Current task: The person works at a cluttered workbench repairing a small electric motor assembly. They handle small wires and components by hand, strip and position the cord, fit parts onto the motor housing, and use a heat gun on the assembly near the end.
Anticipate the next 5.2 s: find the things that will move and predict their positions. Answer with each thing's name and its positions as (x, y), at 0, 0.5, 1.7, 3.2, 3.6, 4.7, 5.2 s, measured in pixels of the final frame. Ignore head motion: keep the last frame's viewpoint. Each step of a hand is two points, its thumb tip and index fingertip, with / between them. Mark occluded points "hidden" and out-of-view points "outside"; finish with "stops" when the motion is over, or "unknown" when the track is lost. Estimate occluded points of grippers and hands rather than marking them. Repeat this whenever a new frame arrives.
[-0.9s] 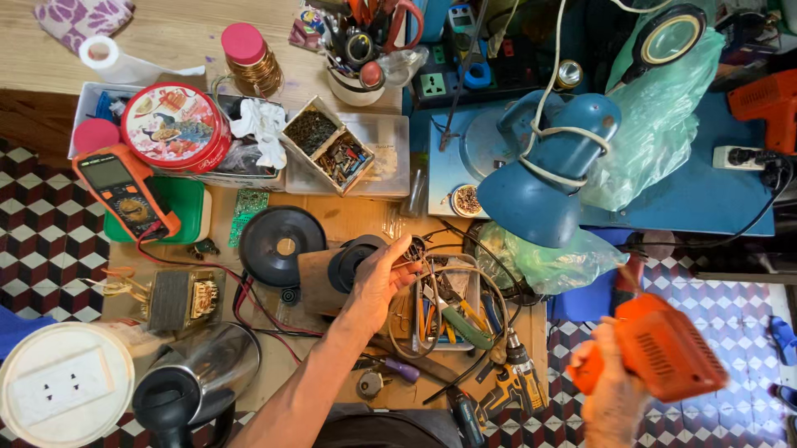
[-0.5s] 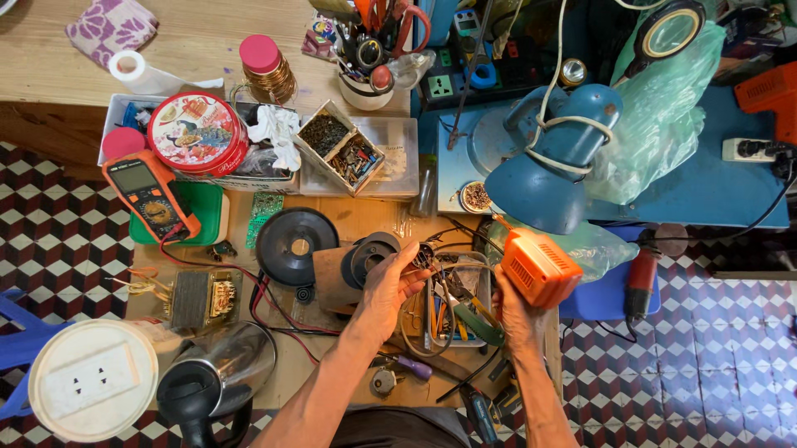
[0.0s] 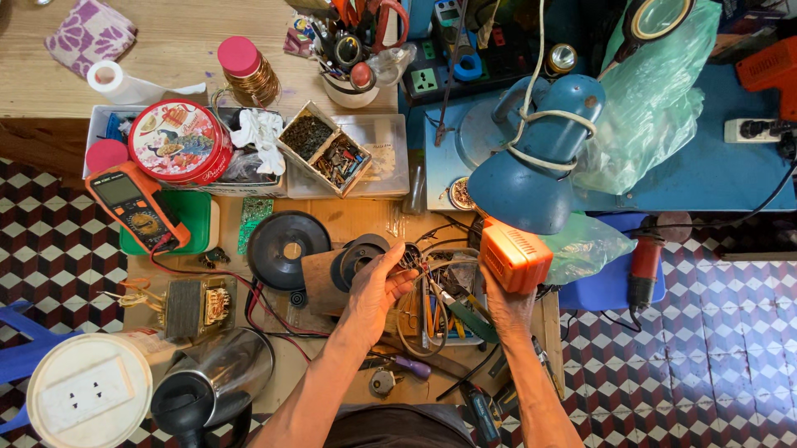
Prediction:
orange soldering gun: (513, 255) (522, 259) (529, 261) (531, 259) stops
small round connector with attached cord: (410, 259) (410, 258) (407, 257) (410, 259) (410, 259) (413, 256) (427, 242)
left hand: (398, 247)/(400, 255) (398, 249)/(400, 256) (395, 249)/(399, 253) (397, 250)/(400, 255) (396, 251)/(401, 255) (403, 246)/(407, 253) (421, 231)/(421, 242)
right hand: (479, 261)/(509, 244) (484, 259)/(510, 247) (488, 261)/(497, 260) (491, 258)/(499, 254) stops

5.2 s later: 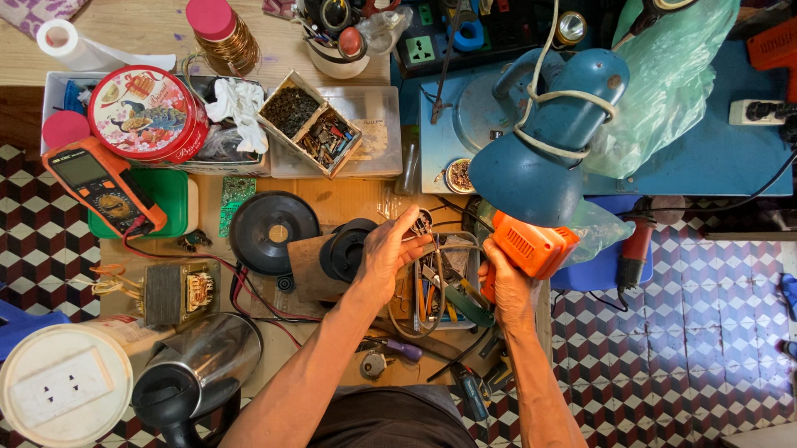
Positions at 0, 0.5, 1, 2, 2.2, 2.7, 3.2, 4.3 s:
orange soldering gun: (530, 245) (529, 244) (539, 251) (523, 305) (521, 303) (519, 301) stops
small round connector with attached cord: (420, 224) (426, 221) (432, 218) stops
left hand: (414, 212)/(413, 224) (420, 210)/(419, 221) (426, 205)/(422, 219) (428, 211)/(428, 221) (428, 211)/(427, 222) (429, 211)/(430, 224) (426, 213)/(426, 228) (425, 213)/(424, 224)
right hand: (489, 244)/(494, 239) (488, 244)/(493, 239) (497, 249)/(498, 244) (474, 318)/(477, 308) (475, 314)/(479, 303) (473, 313)/(478, 303) stops

